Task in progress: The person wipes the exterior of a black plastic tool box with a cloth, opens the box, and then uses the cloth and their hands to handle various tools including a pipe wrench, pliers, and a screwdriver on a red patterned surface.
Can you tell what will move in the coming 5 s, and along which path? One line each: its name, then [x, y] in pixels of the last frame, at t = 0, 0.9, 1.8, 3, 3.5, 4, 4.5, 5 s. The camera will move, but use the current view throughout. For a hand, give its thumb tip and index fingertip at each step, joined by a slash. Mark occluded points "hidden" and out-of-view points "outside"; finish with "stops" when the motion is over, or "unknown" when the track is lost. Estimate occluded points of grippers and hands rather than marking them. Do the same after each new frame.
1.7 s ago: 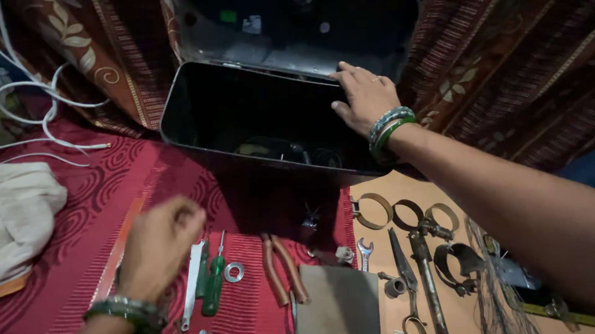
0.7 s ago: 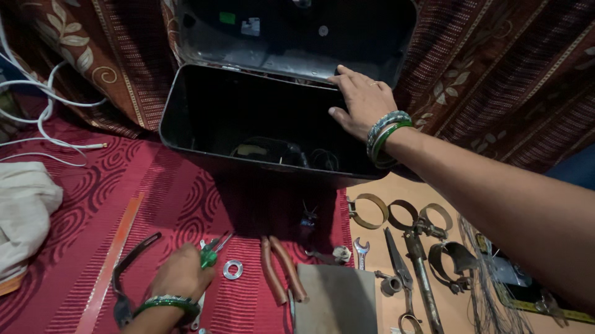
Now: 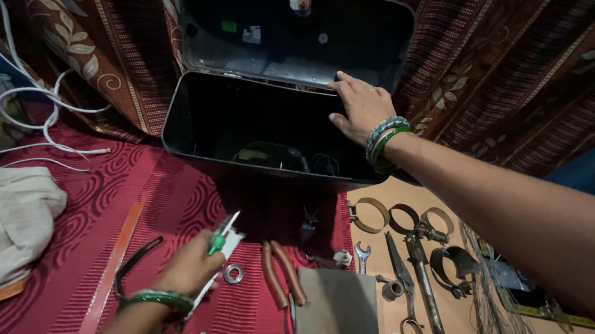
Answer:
green screwdrivers and flat silver spanner: [217, 247] [285, 156] hidden hidden hidden hidden hidden hidden
orange hacksaw blade and curved metal lever: [119, 264] [119, 264] [119, 264] [151, 241] [273, 133] [298, 145] hidden hidden
left hand: [222, 255]/[217, 247] [275, 155]/[288, 130] [119, 298]/[76, 313] [111, 267]/[111, 252] [240, 115]/[254, 103] [285, 133]/[289, 115] [216, 178]/[206, 192] outside/[144, 331]
right hand: [332, 119]/[333, 83] [338, 120]/[339, 83] [329, 122]/[330, 84] [330, 123]/[331, 86] [331, 107]/[337, 85] [341, 92]/[341, 87] [331, 95]/[334, 87] unknown

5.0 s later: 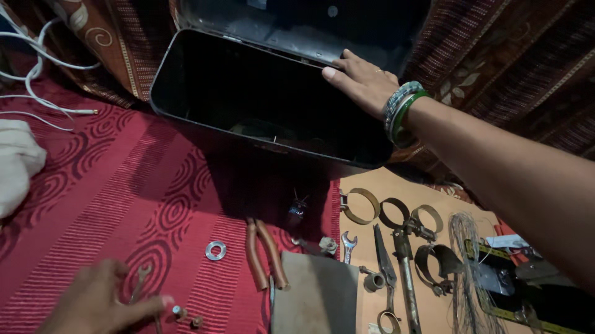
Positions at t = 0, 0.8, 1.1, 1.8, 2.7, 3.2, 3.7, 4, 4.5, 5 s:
small rusty spanner and bolts: [149, 292] [155, 301] [146, 299] [168, 320] [176, 310] [208, 313] [252, 88] [249, 99] hidden hidden
left hand: [158, 308]/[121, 294] [158, 306]/[141, 296] [145, 292]/[138, 295] [189, 332]/[157, 333] [175, 320]/[165, 315] [210, 315]/[202, 310] [241, 98]/[224, 104] [240, 102]/[229, 107] [243, 103]/[230, 96] [217, 265]/[204, 232]

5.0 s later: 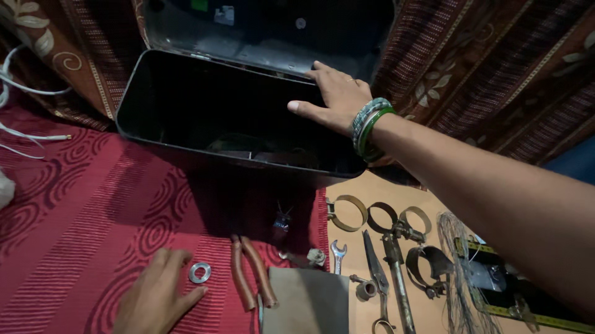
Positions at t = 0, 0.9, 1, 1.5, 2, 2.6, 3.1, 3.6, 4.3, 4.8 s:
silver metal washer: [200, 273] [229, 131] hidden hidden hidden hidden hidden hidden hidden hidden
small spanner and white plastic fitting: [308, 258] [308, 258] [308, 258] [308, 258] [308, 258] [299, 255] [301, 254] [306, 96] hidden hidden
left hand: [205, 285]/[189, 252] [243, 138]/[228, 92] [250, 116]/[225, 67] [216, 84]/[210, 45] [212, 79]/[200, 42] [220, 86]/[206, 44] [219, 89]/[203, 45] [218, 93]/[200, 48] [221, 93]/[202, 47] [220, 98]/[212, 53]
right hand: [292, 107]/[309, 71] [300, 111]/[321, 74] [301, 111]/[322, 73] [306, 104]/[322, 70] [332, 268]/[326, 255] [307, 268]/[312, 254] [308, 267]/[311, 255] [306, 100]/[318, 93] [376, 219]/[379, 216] [414, 317]/[425, 307]

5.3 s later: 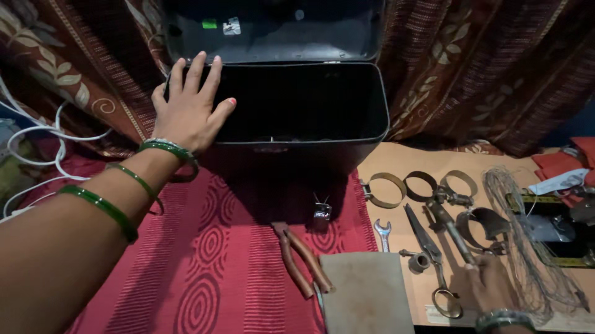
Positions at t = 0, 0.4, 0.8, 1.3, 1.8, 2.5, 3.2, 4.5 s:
rusty metal pipe tool: [455, 236] [480, 168] [316, 75] [265, 141] hidden hidden hidden hidden
large brass-handled scissors: [431, 254] [431, 254] [431, 254] [431, 254] [431, 254] [433, 253] [466, 194] hidden
left hand: [232, 102]/[215, 59] [227, 104]/[211, 58] [207, 95]/[202, 64] [207, 101]/[197, 65] [210, 106]/[199, 65] [216, 105]/[203, 61] [219, 105]/[206, 61] [212, 111]/[203, 66]
right hand: [468, 262]/[478, 258] [526, 206]/[527, 198] [385, 88]/[377, 70] [285, 139]/[256, 133] [302, 124]/[287, 119] [433, 266]/[446, 253] [467, 212]/[472, 206] [294, 133]/[281, 124]

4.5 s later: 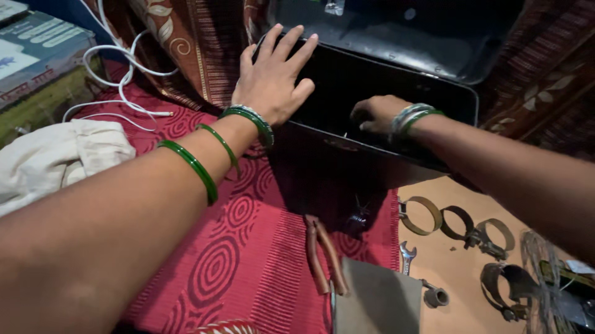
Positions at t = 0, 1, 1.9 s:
right hand: [364, 127]/[353, 115] [452, 263]/[455, 263] [424, 249]/[420, 234]

